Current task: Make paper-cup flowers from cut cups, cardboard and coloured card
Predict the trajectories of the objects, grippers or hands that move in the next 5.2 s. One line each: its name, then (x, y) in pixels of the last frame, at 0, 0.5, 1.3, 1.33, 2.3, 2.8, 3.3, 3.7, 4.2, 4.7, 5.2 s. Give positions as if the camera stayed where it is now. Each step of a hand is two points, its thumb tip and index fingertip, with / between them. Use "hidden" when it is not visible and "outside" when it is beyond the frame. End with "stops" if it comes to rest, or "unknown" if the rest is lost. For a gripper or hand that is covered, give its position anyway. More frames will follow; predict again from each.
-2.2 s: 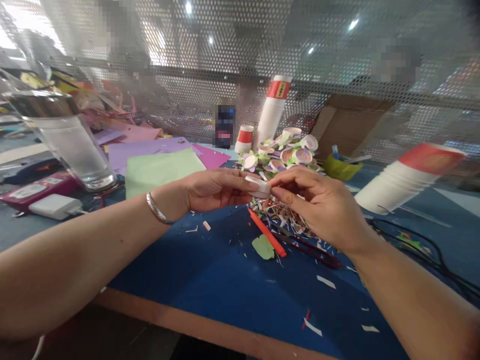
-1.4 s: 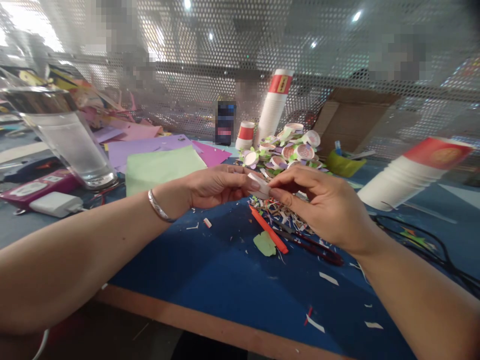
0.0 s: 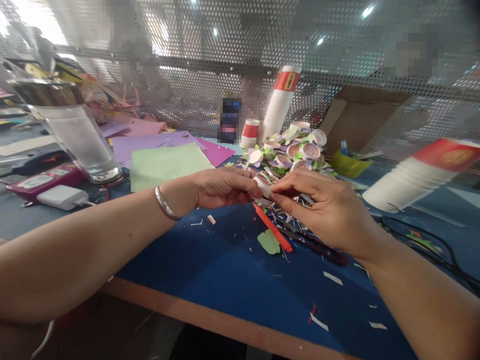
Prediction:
white paper-cup flower piece with purple card: (264, 189) (260, 190) (269, 185) (269, 185) (264, 190) (265, 190) (265, 191) (264, 191) (264, 188) (265, 173) (267, 181)
left hand: (263, 198)/(270, 190) (254, 198)/(266, 187) (272, 195)/(269, 190) (271, 192)/(269, 189) (263, 185)/(265, 188) (262, 184)/(266, 187) (265, 187)/(267, 187) (265, 187)/(266, 187) (267, 182)/(268, 186) (266, 185)/(266, 168) (265, 192)/(269, 175)
right hand: (274, 195)/(271, 199) (275, 198)/(270, 203) (274, 195)/(279, 202) (274, 195)/(279, 202) (273, 196)/(271, 201) (272, 197)/(270, 204) (270, 196)/(271, 205) (271, 197)/(271, 205) (271, 197)/(274, 207) (277, 189)/(268, 185) (283, 183)/(273, 178)

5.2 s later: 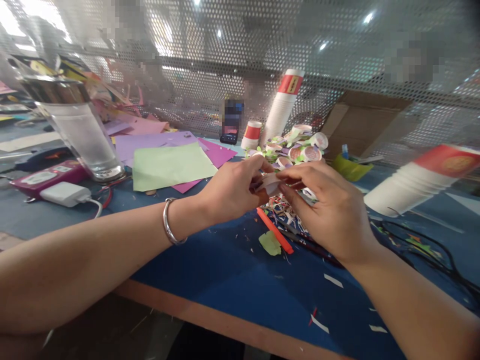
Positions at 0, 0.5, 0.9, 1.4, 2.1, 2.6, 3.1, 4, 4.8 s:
white paper-cup flower piece with purple card: (270, 183) (268, 188) (269, 188) (272, 190) (272, 193) (273, 195) (273, 196) (274, 202) (272, 204)
left hand: (268, 194)/(272, 177) (270, 195)/(270, 189) (271, 196)/(269, 188) (280, 200)/(271, 185) (272, 181)/(274, 183) (272, 188)/(274, 187) (271, 188)/(274, 188) (269, 198)/(265, 195) (270, 205)/(268, 200)
right hand: (286, 185)/(276, 179) (283, 188)/(270, 184) (280, 189)/(271, 184) (276, 188)/(273, 180) (282, 190)/(271, 182) (284, 189)/(271, 182) (285, 190)/(272, 182) (285, 193)/(270, 191) (285, 196)/(269, 191)

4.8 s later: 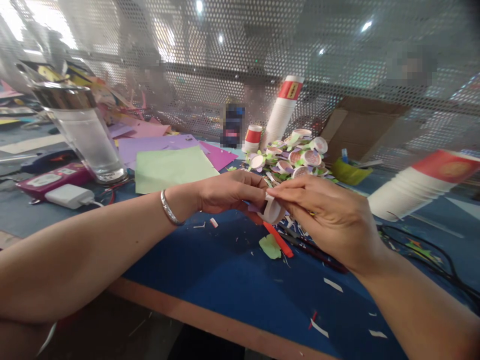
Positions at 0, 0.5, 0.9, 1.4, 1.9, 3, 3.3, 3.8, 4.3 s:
left hand: (271, 209)/(268, 204) (268, 207)/(267, 200) (266, 211)/(265, 203) (269, 211)/(267, 206) (278, 200)/(267, 201) (275, 213)/(269, 206) (274, 214)/(269, 206) (279, 218)/(270, 208) (266, 216)/(264, 205)
right hand: (285, 200)/(269, 195) (290, 199)/(270, 196) (286, 200)/(269, 199) (284, 202)/(267, 201) (286, 201)/(269, 198) (284, 203)/(268, 204) (284, 205)/(271, 207) (281, 202)/(271, 203) (278, 201)/(273, 196)

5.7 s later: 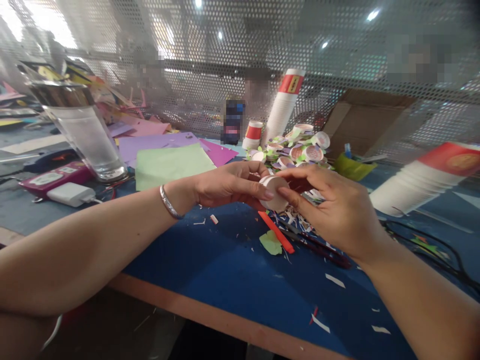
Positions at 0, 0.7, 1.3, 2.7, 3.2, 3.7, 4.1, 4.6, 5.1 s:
white paper-cup flower piece with purple card: (274, 192) (274, 189) (275, 192) (275, 176) (277, 179) (277, 179) (276, 180) (272, 186) (269, 188)
left hand: (277, 198)/(272, 181) (270, 169)/(272, 180) (274, 166)/(269, 177) (284, 195)/(270, 172) (282, 198)/(271, 173) (281, 201)/(274, 174) (282, 201)/(276, 174) (289, 188)/(272, 180) (279, 181)/(267, 181)
right hand: (282, 189)/(276, 180) (272, 202)/(272, 178) (271, 204)/(272, 180) (282, 187)/(284, 186) (286, 188)/(287, 188) (284, 190)/(286, 191) (283, 189)/(284, 192) (279, 194)/(276, 193) (274, 197)/(271, 189)

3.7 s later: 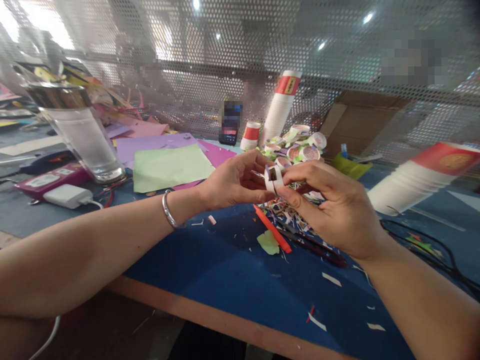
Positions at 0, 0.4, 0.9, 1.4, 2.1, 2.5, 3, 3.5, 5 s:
white paper-cup flower piece with purple card: (274, 180) (273, 181) (269, 186) (266, 188) (271, 180) (270, 181) (270, 182) (268, 185) (266, 192)
left hand: (277, 202)/(271, 175) (279, 201)/(273, 175) (285, 189)/(269, 180) (276, 182)/(264, 181) (277, 191)/(268, 177) (273, 199)/(270, 179) (271, 199)/(270, 180) (267, 205)/(269, 184) (281, 191)/(275, 197)
right hand: (280, 190)/(282, 191) (280, 189)/(281, 193) (276, 194)/(272, 193) (271, 197)/(268, 190) (278, 192)/(275, 189) (278, 194)/(276, 190) (277, 196)/(277, 192) (275, 199)/(274, 195) (272, 198)/(273, 199)

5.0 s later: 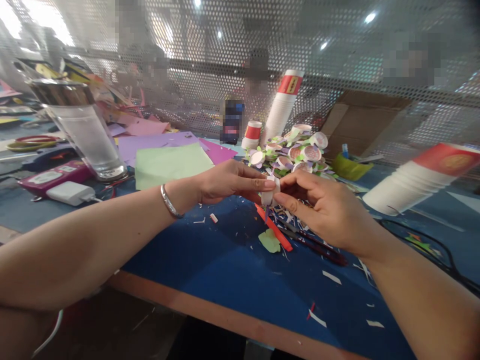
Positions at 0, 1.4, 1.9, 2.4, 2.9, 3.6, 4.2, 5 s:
left hand: (283, 190)/(277, 195) (284, 180)/(265, 187) (279, 186)/(273, 192) (275, 193)/(276, 195) (275, 195)/(268, 189) (277, 192)/(264, 192) (273, 196)/(267, 191) (277, 197)/(277, 178)
right hand: (274, 196)/(275, 198) (268, 199)/(271, 196) (272, 194)/(275, 195) (271, 195)/(273, 197) (269, 198)/(276, 199) (268, 203)/(271, 199) (268, 202)/(270, 202) (279, 191)/(279, 186)

